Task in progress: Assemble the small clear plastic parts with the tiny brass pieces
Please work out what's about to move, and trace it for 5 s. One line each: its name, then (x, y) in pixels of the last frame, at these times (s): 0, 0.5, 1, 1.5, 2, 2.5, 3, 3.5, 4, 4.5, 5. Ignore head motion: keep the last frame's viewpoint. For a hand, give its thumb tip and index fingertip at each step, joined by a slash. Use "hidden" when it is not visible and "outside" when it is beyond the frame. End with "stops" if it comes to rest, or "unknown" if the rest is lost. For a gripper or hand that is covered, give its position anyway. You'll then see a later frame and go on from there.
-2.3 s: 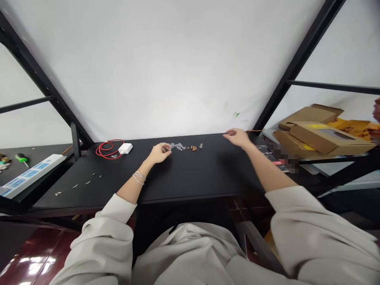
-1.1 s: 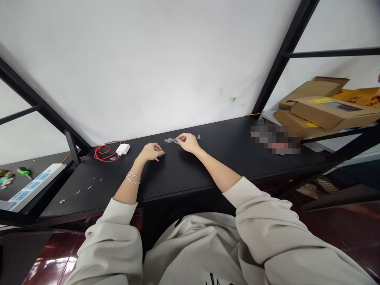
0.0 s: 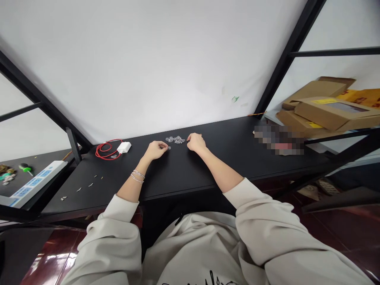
small clear plastic part: (169, 147) (161, 144) hidden hidden hidden hidden hidden hidden hidden hidden hidden
small clear plastic part: hidden hidden (178, 142) (175, 145) (172, 148) (172, 149) stops
left hand: (167, 149)/(168, 148) (162, 149)/(163, 147) (159, 149)/(162, 146) (170, 152)/(172, 150) (171, 151)/(171, 147) (171, 151)/(172, 146) (173, 151)/(175, 148) (173, 150)/(174, 151) stops
right hand: (190, 145)/(187, 141) (188, 142)/(187, 141) (181, 143)/(180, 143) (177, 144)/(177, 144) (180, 144)/(179, 144) (177, 145)/(176, 145) (180, 144)/(179, 143) (175, 146)/(174, 146) stops

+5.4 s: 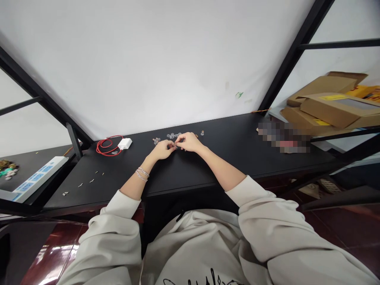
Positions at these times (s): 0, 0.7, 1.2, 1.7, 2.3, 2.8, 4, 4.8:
right hand: (177, 144)/(176, 146) (175, 151)/(173, 142) (173, 147)/(174, 142) (172, 147)/(174, 143) (172, 148)/(173, 143) (181, 130)/(177, 128) (178, 122)/(178, 120) (189, 131)/(184, 129)

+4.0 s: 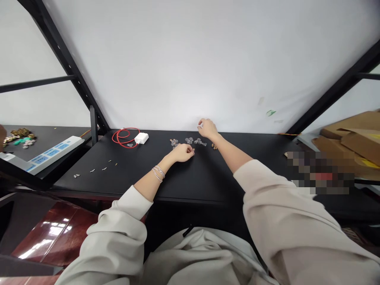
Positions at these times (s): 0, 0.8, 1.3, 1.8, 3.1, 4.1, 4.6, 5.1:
right hand: (200, 127)/(199, 125) (211, 138)/(205, 135) (196, 149)/(193, 147) (215, 136)/(211, 136) (203, 150)/(203, 148) (203, 146)/(202, 146) (203, 148)/(202, 147) (204, 152)/(200, 150)

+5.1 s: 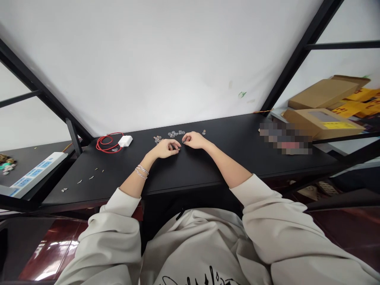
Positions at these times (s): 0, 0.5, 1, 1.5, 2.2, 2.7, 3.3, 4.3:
left hand: (177, 153)/(180, 148) (176, 144)/(176, 143) (175, 144)/(177, 142) (176, 143)/(174, 143) (178, 149)/(171, 144) (179, 147)/(172, 143) (178, 145)/(176, 142) (178, 145)/(174, 140)

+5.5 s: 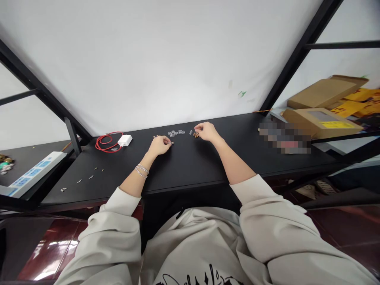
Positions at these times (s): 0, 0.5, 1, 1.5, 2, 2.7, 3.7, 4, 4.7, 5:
tiny brass piece: (195, 132) (195, 133) (195, 134) (195, 135) (191, 131) (180, 139) (192, 130) hidden hidden hidden
left hand: (171, 145)/(170, 144) (171, 145)/(171, 145) (171, 145)/(171, 145) (171, 145)/(171, 145) (169, 143)/(169, 142) (176, 141)/(176, 140) (166, 141)/(164, 143) (163, 141)/(160, 141) (175, 147)/(175, 147) (176, 143)/(175, 143)
right hand: (196, 130)/(194, 130) (195, 134)/(193, 133) (196, 134)/(194, 134) (195, 135)/(194, 135) (190, 131)/(191, 131) (178, 139)/(180, 138) (192, 132)/(190, 130) (189, 136)/(188, 132) (183, 138)/(182, 136) (177, 142)/(176, 140)

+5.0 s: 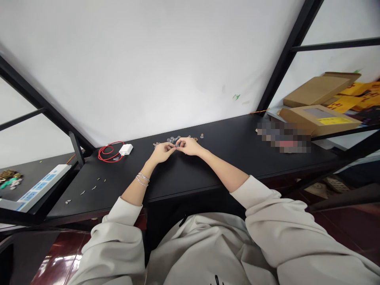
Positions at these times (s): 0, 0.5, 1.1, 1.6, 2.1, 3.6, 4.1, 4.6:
left hand: (175, 149)/(174, 149) (176, 151)/(173, 153) (174, 149)/(169, 151) (173, 153)/(173, 149) (173, 148)/(172, 147) (169, 142)/(171, 139) (167, 138)/(169, 146) (173, 145)/(168, 143)
right hand: (176, 148)/(176, 147) (184, 143)/(184, 141) (196, 144)/(193, 141) (196, 144)/(194, 140) (196, 143)/(193, 140) (194, 140)/(194, 137) (194, 142)/(193, 137) (189, 142)/(185, 141)

